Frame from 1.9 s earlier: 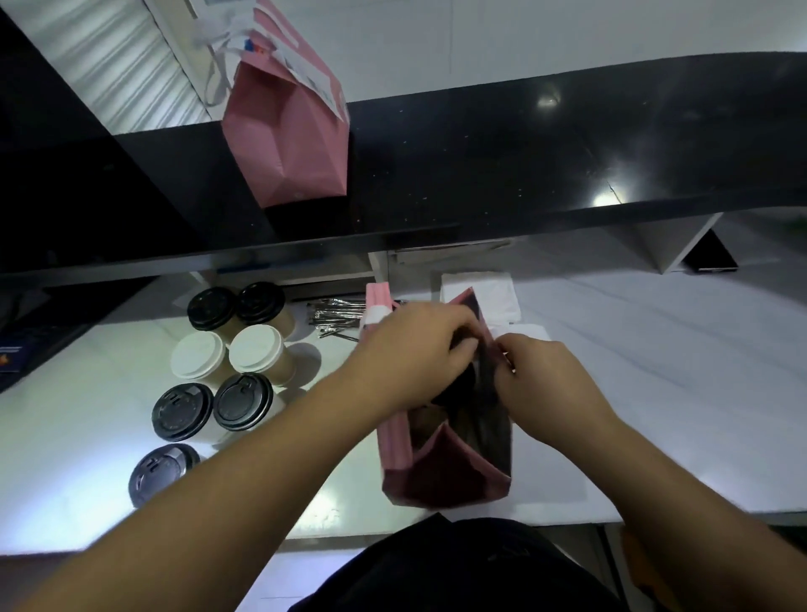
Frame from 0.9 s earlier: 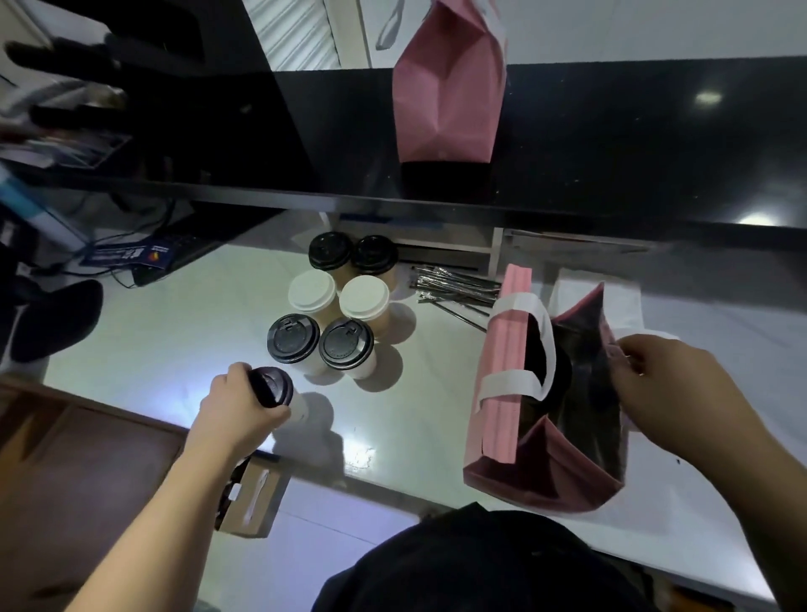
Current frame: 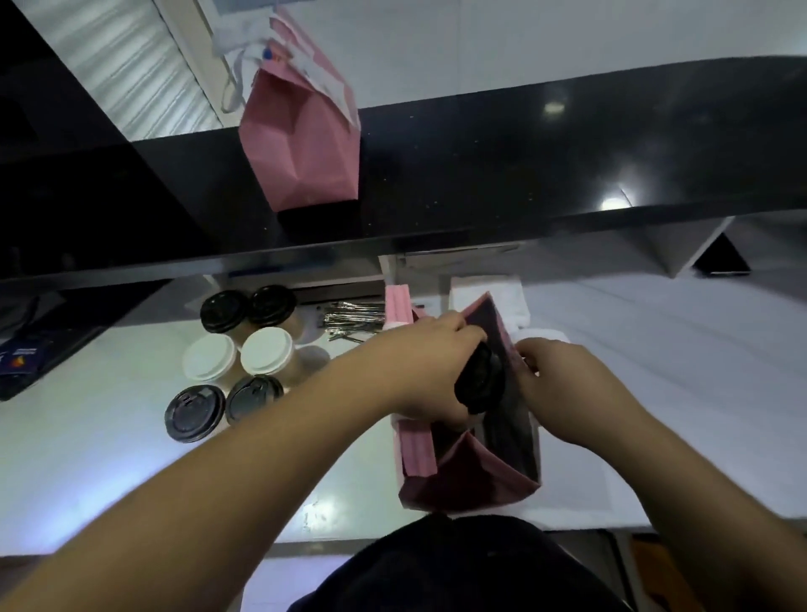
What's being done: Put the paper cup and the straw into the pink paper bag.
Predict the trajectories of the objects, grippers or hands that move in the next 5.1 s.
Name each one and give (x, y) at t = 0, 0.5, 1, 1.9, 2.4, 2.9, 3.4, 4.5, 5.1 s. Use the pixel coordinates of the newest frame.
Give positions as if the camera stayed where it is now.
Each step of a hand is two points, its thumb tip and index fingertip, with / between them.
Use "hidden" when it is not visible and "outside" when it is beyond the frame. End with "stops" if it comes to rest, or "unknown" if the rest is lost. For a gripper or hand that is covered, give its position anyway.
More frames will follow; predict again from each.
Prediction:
pink paper bag with white handles: (469, 423) (466, 414) (456, 413) (459, 414) (471, 414) (460, 394) (457, 385) (461, 394) (465, 406)
white paper cup with black lid: (479, 376) (461, 401) (462, 428) (462, 443) (414, 375) stops
wrapped black straws: (353, 319) (353, 319) (353, 319) (353, 319) (353, 319) (353, 319) (380, 310) (353, 323) hidden
left hand: (474, 410)/(483, 334) (440, 433)/(468, 367) (424, 424)/(470, 387) (419, 436)/(443, 419) (476, 338)/(478, 329) (351, 321)/(358, 325) (369, 320)/(376, 319) (381, 326)/(380, 318) (489, 352)/(485, 359)
right hand: (520, 355)/(521, 383) (524, 357)/(533, 382) (521, 355)/(530, 384) (512, 369)/(521, 387) (525, 359)/(535, 383) (519, 348)/(525, 379) (506, 354)/(504, 375) (515, 350)/(530, 383) (522, 357)/(526, 382)

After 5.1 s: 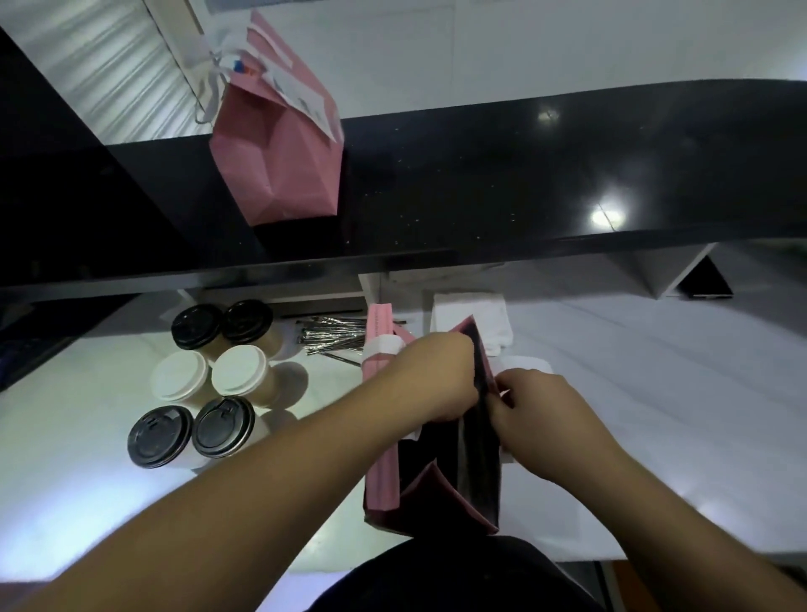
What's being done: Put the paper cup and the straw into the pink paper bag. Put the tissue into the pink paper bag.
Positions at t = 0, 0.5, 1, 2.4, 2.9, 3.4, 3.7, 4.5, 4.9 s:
pink paper bag with white handles: (435, 442) (431, 430) (425, 430) (411, 391) (405, 382) (404, 387) (404, 393) (398, 394) (397, 395)
white tissue: (474, 315) (474, 315) (474, 315) (474, 315) (468, 317) (470, 311) (518, 271) (384, 369) (386, 405)
left hand: (461, 385)/(457, 391) (397, 447)/(350, 414) (373, 447)/(351, 442) (357, 337)/(367, 340) (357, 332)/(368, 333) (357, 323)/(363, 328) (361, 312)/(369, 315) (363, 304)/(368, 315) (359, 306)/(366, 317)
right hand: (495, 390)/(499, 417) (475, 355)/(469, 310) (471, 323)/(469, 334) (457, 336)/(455, 321) (459, 321)/(459, 334) (491, 281)/(488, 285) (553, 225)/(541, 230) (393, 374)/(385, 362) (400, 398)/(379, 401)

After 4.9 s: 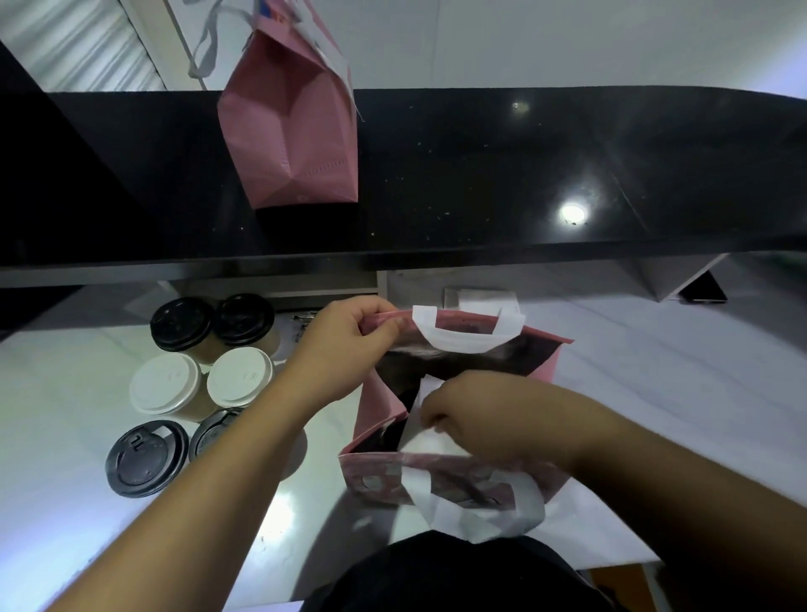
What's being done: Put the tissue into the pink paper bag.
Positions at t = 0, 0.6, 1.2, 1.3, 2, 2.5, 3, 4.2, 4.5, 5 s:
pink paper bag with white handles: (451, 416) (457, 430) (450, 446) (455, 443) (454, 442) (460, 448) (455, 453) (459, 447) (461, 447) (459, 455)
white tissue: (429, 423) (466, 413) hidden hidden hidden hidden hidden hidden hidden hidden
left hand: (406, 314)/(409, 325) (378, 387)/(353, 342) (362, 447)/(402, 419) (374, 441)/(393, 408) (380, 418)/(387, 385) (393, 418)/(416, 392) (438, 400)/(447, 367) (392, 394)/(405, 381) (376, 399)/(390, 388) (393, 409)/(398, 385)
right hand: (446, 417)/(419, 418) (542, 492)/(535, 424) (523, 433)/(503, 417) (528, 424)/(518, 418) (527, 403)/(529, 355) (537, 409)/(543, 401) (496, 394)/(479, 376) (544, 401)/(545, 398) (557, 403)/(551, 399) (525, 403)/(498, 393)

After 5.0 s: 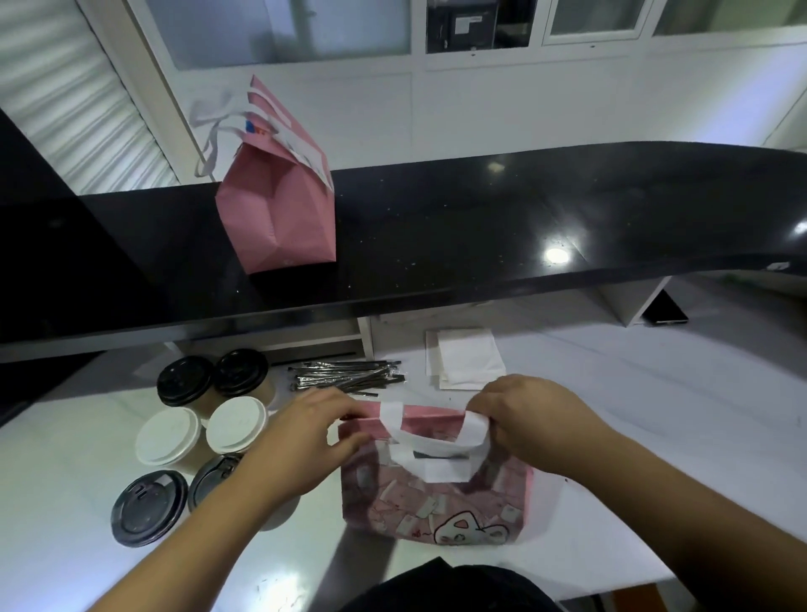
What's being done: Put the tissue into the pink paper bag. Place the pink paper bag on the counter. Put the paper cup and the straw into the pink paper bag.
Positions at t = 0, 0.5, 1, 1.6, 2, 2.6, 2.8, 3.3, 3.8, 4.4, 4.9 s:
pink paper bag with white handles: (435, 474) (501, 383) (449, 148) (382, 175) (381, 169) stops
left hand: (368, 433)/(373, 412) (374, 326)/(371, 301) (424, 201)/(397, 155) (377, 215)/(349, 174) (389, 241)/(366, 205) (505, 335)/(492, 296) (614, 387)/(599, 339) outside unknown
right hand: (484, 416)/(461, 411) (538, 246)/(556, 271) (500, 25)/(501, 33) (394, 91)/(391, 93) (389, 100)/(414, 120) (557, 306)/(572, 302) (683, 406)/(699, 390) unknown

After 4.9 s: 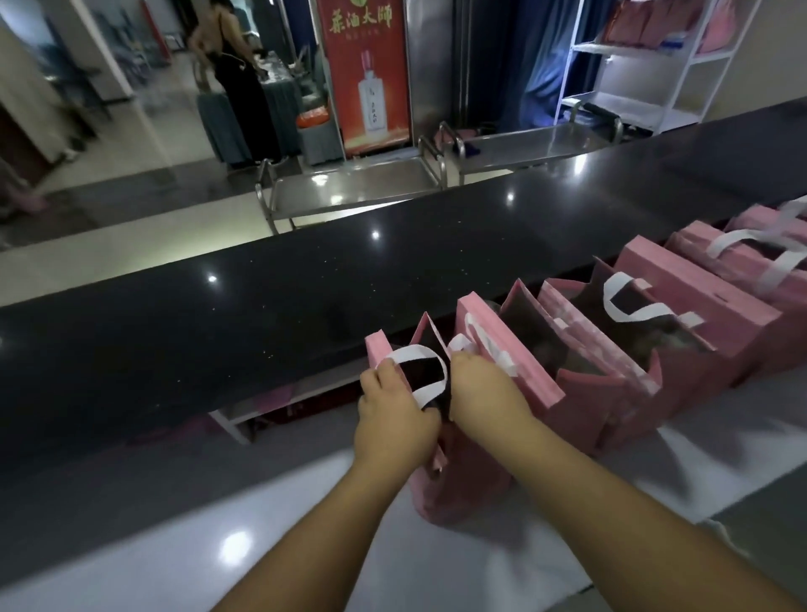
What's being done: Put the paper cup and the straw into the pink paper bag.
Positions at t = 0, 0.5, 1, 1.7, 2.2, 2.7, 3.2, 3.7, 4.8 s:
pink paper bag with white handles: (435, 429) (410, 443) (339, 489) outside hidden hidden hidden hidden hidden
left hand: (427, 408)/(393, 365) (374, 402)/(375, 408) (203, 525)/(216, 523) unknown
right hand: (462, 389)/(459, 360) (441, 388)/(439, 386) (332, 449)/(326, 448) outside unknown

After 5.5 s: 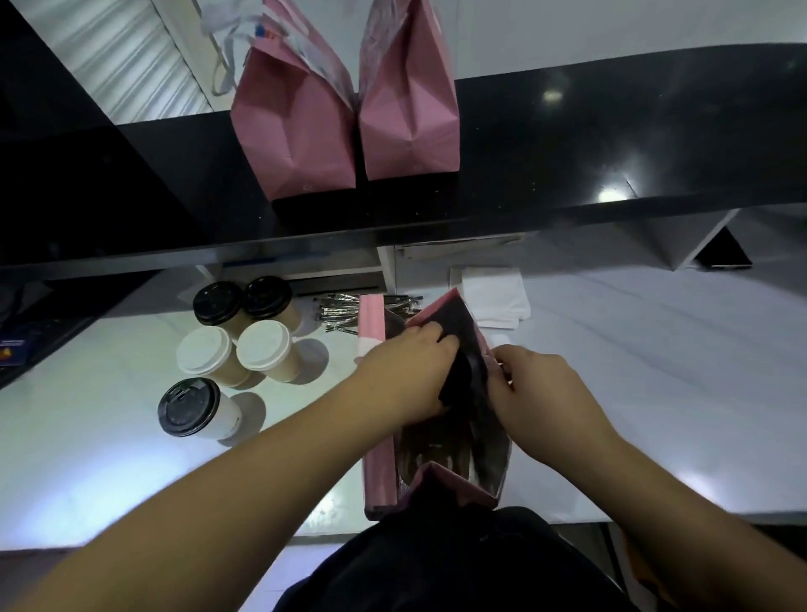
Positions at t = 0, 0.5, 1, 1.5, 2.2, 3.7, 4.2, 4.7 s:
pink paper bag with white handles: (435, 416) (429, 411) (426, 409) (424, 409) (423, 396) (429, 397) (422, 401) (418, 402)
white paper cup with black lid: (455, 375) (442, 373) (443, 380) (438, 367) (431, 368) stops
white paper cup with black lid: (198, 409) (198, 409) (198, 409) (198, 409) (212, 394) (443, 395) (441, 426) (443, 442)
left hand: (450, 401)/(452, 346) (436, 392)/(433, 337) (433, 399)/(431, 346) (433, 390)/(428, 348) (230, 387)/(191, 373) (438, 431)/(452, 350) (411, 426)/(444, 382) (402, 430)/(457, 394)
right hand: (491, 360)/(497, 387) (493, 360)/(501, 388) (492, 363)/(502, 391) (481, 356)/(493, 389) (472, 351)/(480, 383) (489, 364)/(497, 393) (494, 370)/(506, 395) (487, 367)/(499, 396)

